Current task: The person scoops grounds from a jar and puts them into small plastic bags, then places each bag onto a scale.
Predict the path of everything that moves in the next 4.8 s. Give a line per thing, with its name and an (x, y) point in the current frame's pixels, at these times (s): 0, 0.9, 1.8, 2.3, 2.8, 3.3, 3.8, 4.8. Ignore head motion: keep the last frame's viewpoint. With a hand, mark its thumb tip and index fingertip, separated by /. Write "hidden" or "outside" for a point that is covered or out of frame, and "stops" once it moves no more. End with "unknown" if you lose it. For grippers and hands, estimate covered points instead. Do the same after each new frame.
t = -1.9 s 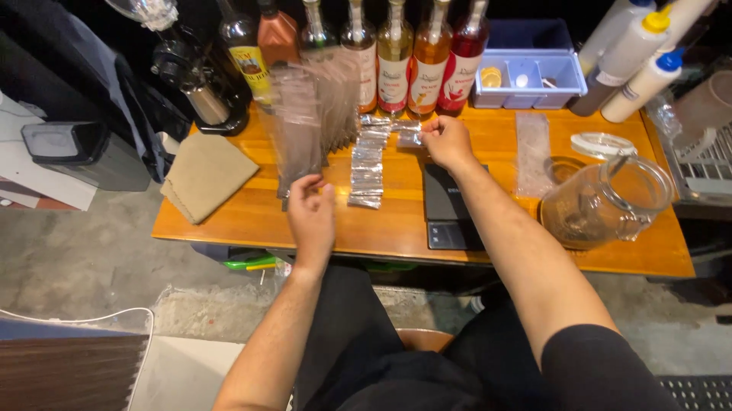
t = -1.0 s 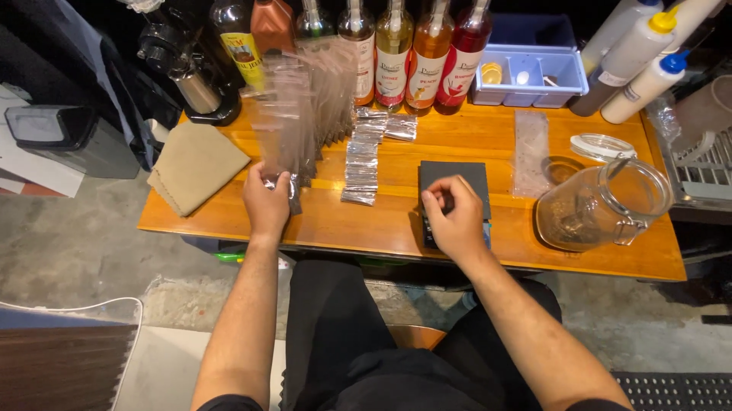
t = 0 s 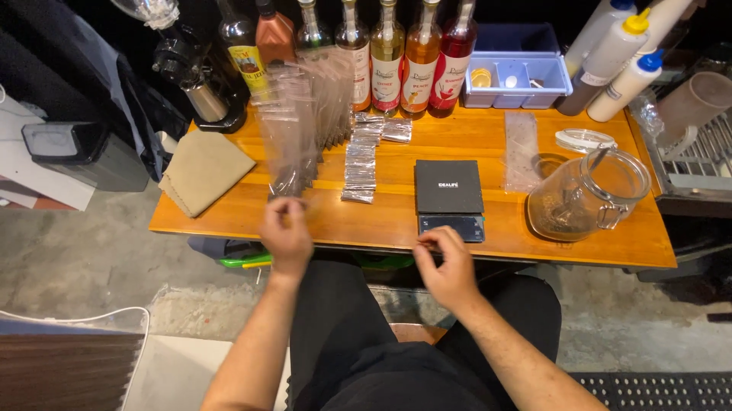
small clear bag of grounds: (289, 187) (405, 249) (414, 246) (418, 241) (418, 245) (414, 242) (417, 234) (404, 237)
left hand: (293, 201)/(298, 203) (399, 251)/(404, 247) (398, 251)/(402, 242) (403, 247)/(403, 242) (404, 247)/(405, 245) (407, 239)/(409, 242) (408, 245)/(403, 219) (405, 253)/(404, 210)

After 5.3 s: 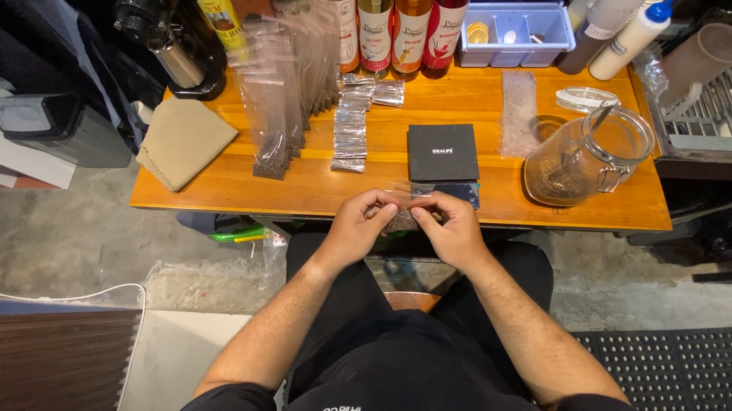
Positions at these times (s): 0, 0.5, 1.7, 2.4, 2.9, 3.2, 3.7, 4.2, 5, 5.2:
right hand: (412, 209)/(406, 205) (405, 222)/(400, 207) (416, 205)/(413, 208) (412, 215)/(414, 205) (419, 202)/(416, 206) (407, 234)/(412, 197) (417, 209)/(422, 202) (404, 223)/(409, 196) (405, 218)/(409, 195) (406, 214)/(408, 195)

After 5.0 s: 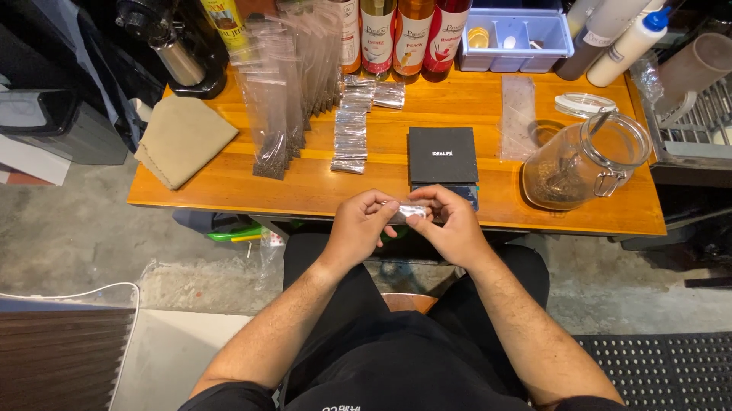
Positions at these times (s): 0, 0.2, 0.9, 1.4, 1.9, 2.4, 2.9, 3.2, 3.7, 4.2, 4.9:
small clear bag of grounds: (409, 211) (409, 208) (385, 184) (384, 116) (380, 111) (387, 117) stops
small clear bag of grounds: (269, 150) (269, 150) (269, 150) (269, 150) (269, 150) (271, 146) (269, 152) (282, 177) (400, 217) (408, 221) (414, 212)
left hand: (394, 204)/(398, 204) (393, 203)/(397, 203) (375, 187)/(375, 180) (307, 187)/(305, 182) (272, 179)/(270, 175) (272, 159)/(254, 147) (257, 160)/(248, 160) (277, 165)/(279, 166) (387, 205)/(394, 207) (399, 210)/(407, 210) (407, 224)/(401, 195)
right hand: (406, 219)/(410, 196) (407, 215)/(409, 196) (390, 189)/(387, 178) (390, 111)/(390, 109) (384, 118)/(382, 113) (368, 150)/(369, 142) (388, 199)/(388, 193) (399, 212)/(397, 206) (413, 207)/(406, 211) (424, 218)/(420, 201) (419, 218)/(421, 194)

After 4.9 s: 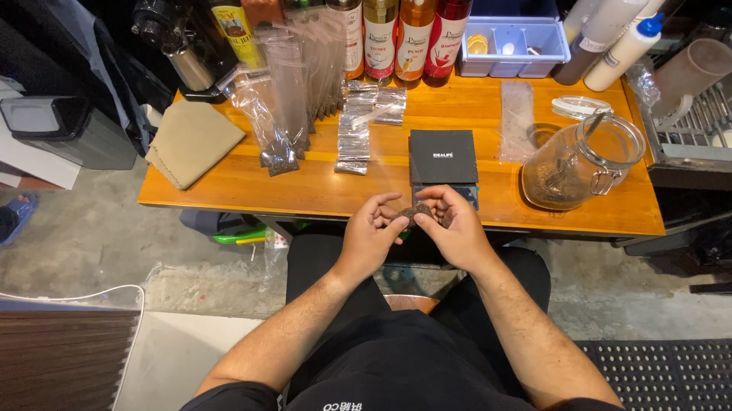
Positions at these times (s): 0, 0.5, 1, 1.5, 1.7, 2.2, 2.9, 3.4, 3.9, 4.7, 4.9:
small clear bag of grounds: (412, 210) (405, 208) (408, 215) (405, 217) (401, 229) (407, 209) (401, 216) (404, 213) (406, 213) stops
left hand: (404, 221)/(399, 194) (402, 221)/(395, 187) (398, 215)/(401, 206) (392, 209)/(397, 203) (388, 207)/(394, 202) (399, 215)/(400, 205) (389, 207)/(393, 202) (389, 204)/(397, 205) (395, 212)/(398, 203) stops
right hand: (417, 216)/(418, 192) (413, 215)/(415, 198) (410, 209)/(408, 205) (420, 208)/(408, 207) (423, 222)/(402, 207) (413, 217)/(415, 210) (412, 208)/(401, 202) (409, 214)/(408, 210) (415, 210)/(402, 210) (407, 229)/(409, 204) (412, 216)/(414, 205)

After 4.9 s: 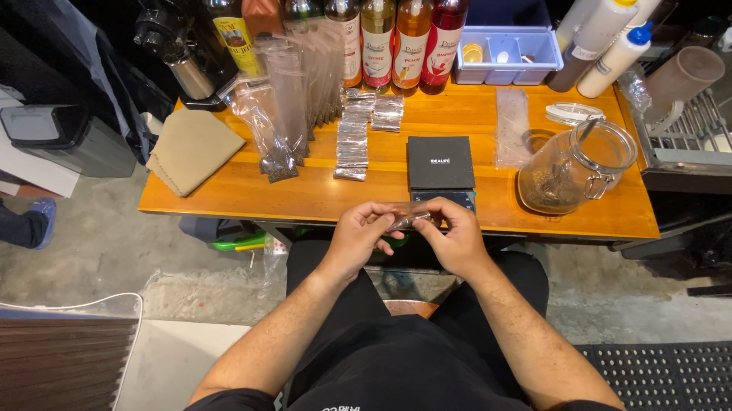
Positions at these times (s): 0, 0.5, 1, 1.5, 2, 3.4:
small clear bag of grounds: (409, 219) (408, 217) (409, 219) (408, 220) (411, 214) (375, 137)
left hand: (392, 216)/(397, 209) (396, 217)/(399, 210) (389, 211)/(401, 213) (391, 216)/(396, 210) (396, 218)/(398, 214) (301, 184)/(290, 173)
right hand: (411, 221)/(413, 210) (419, 209)/(413, 207) (409, 222)/(414, 212) (409, 226)/(410, 202) (410, 215)/(412, 210) (379, 135)/(382, 129)

